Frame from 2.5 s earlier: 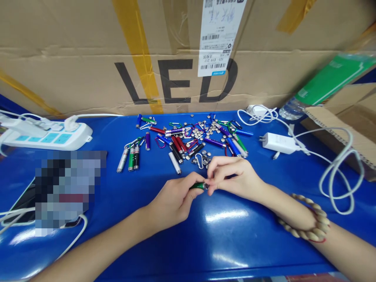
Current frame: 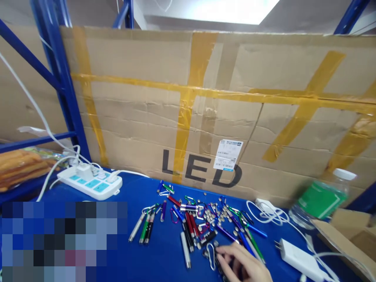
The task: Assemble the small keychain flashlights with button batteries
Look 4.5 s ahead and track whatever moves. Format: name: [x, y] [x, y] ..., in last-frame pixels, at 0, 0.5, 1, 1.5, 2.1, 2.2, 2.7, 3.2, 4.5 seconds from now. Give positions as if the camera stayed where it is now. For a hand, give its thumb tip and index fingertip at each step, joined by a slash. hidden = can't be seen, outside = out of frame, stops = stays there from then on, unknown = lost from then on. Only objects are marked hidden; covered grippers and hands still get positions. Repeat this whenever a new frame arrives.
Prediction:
green keychain flashlight body: hidden hidden hidden outside outside outside outside [197, 271] [202, 274]
small silver button battery: hidden hidden hidden hidden hidden hidden hidden [212, 263] [211, 279]

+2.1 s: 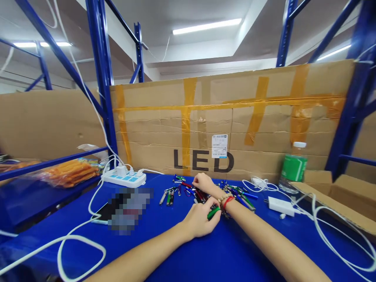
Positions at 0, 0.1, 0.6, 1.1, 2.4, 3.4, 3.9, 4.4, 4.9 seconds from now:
green keychain flashlight body: [213, 212] [211, 210] [210, 209] [206, 204] [209, 205] [212, 215] [212, 214] [210, 209] [209, 209]
small silver button battery: hidden hidden hidden [214, 196] [214, 203] [219, 214] hidden hidden hidden
left hand: [218, 211]/[220, 209] [217, 211]/[219, 209] [214, 210]/[215, 207] [209, 203]/[210, 201] [211, 206]/[216, 210] [215, 217]/[216, 220] [213, 215]/[212, 219] [213, 211]/[213, 213] [213, 211]/[216, 206]
right hand: [191, 181]/[192, 180] [195, 179]/[196, 181] [217, 195]/[214, 197] [215, 196]/[213, 197] [213, 203]/[214, 205] [219, 218]/[223, 221] [215, 217]/[224, 219] [214, 210]/[220, 214] [214, 205]/[220, 214]

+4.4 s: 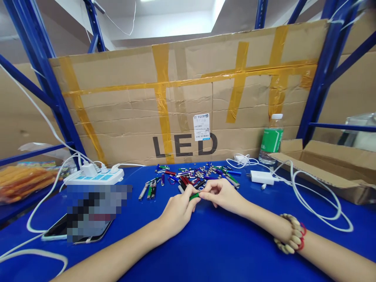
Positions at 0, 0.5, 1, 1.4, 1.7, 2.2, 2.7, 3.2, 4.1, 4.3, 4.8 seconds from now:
left hand: [197, 197]/[198, 199] [197, 197]/[200, 191] [197, 195]/[202, 190] [196, 194]/[201, 189] [196, 194]/[201, 190] [196, 196]/[202, 192] [196, 196]/[202, 193] [197, 197]/[203, 196] stops
right hand: [197, 196]/[204, 199] [197, 191]/[205, 198] [197, 191]/[207, 200] [197, 191]/[205, 200] [196, 194]/[204, 200] [195, 195]/[204, 201] [195, 194]/[204, 201] [195, 196]/[204, 203] [195, 196]/[205, 203] [195, 195]/[205, 202] [195, 190]/[201, 192]

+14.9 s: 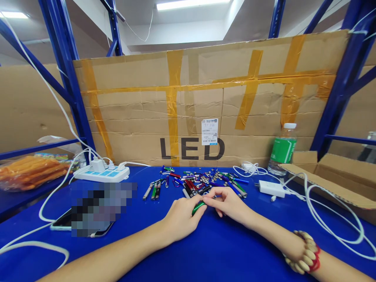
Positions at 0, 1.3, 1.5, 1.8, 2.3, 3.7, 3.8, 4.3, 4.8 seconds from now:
green keychain flashlight body: [198, 207] [198, 205] [198, 204] [199, 198] [201, 197] [201, 197] [202, 199] [201, 204] [199, 204]
left hand: [204, 206]/[207, 206] [204, 203]/[207, 200] [204, 203]/[205, 202] [202, 199]/[205, 198] [202, 200]/[205, 204] [201, 198]/[207, 195] [202, 201]/[208, 199] [203, 206]/[209, 207] [204, 206]/[205, 207]
right hand: [202, 199]/[207, 204] [202, 195]/[200, 195] [203, 195]/[200, 194] [204, 196]/[201, 193] [205, 200]/[205, 198] [208, 198]/[204, 198] [209, 201]/[207, 202] [208, 208]/[212, 210] [205, 205]/[213, 208]

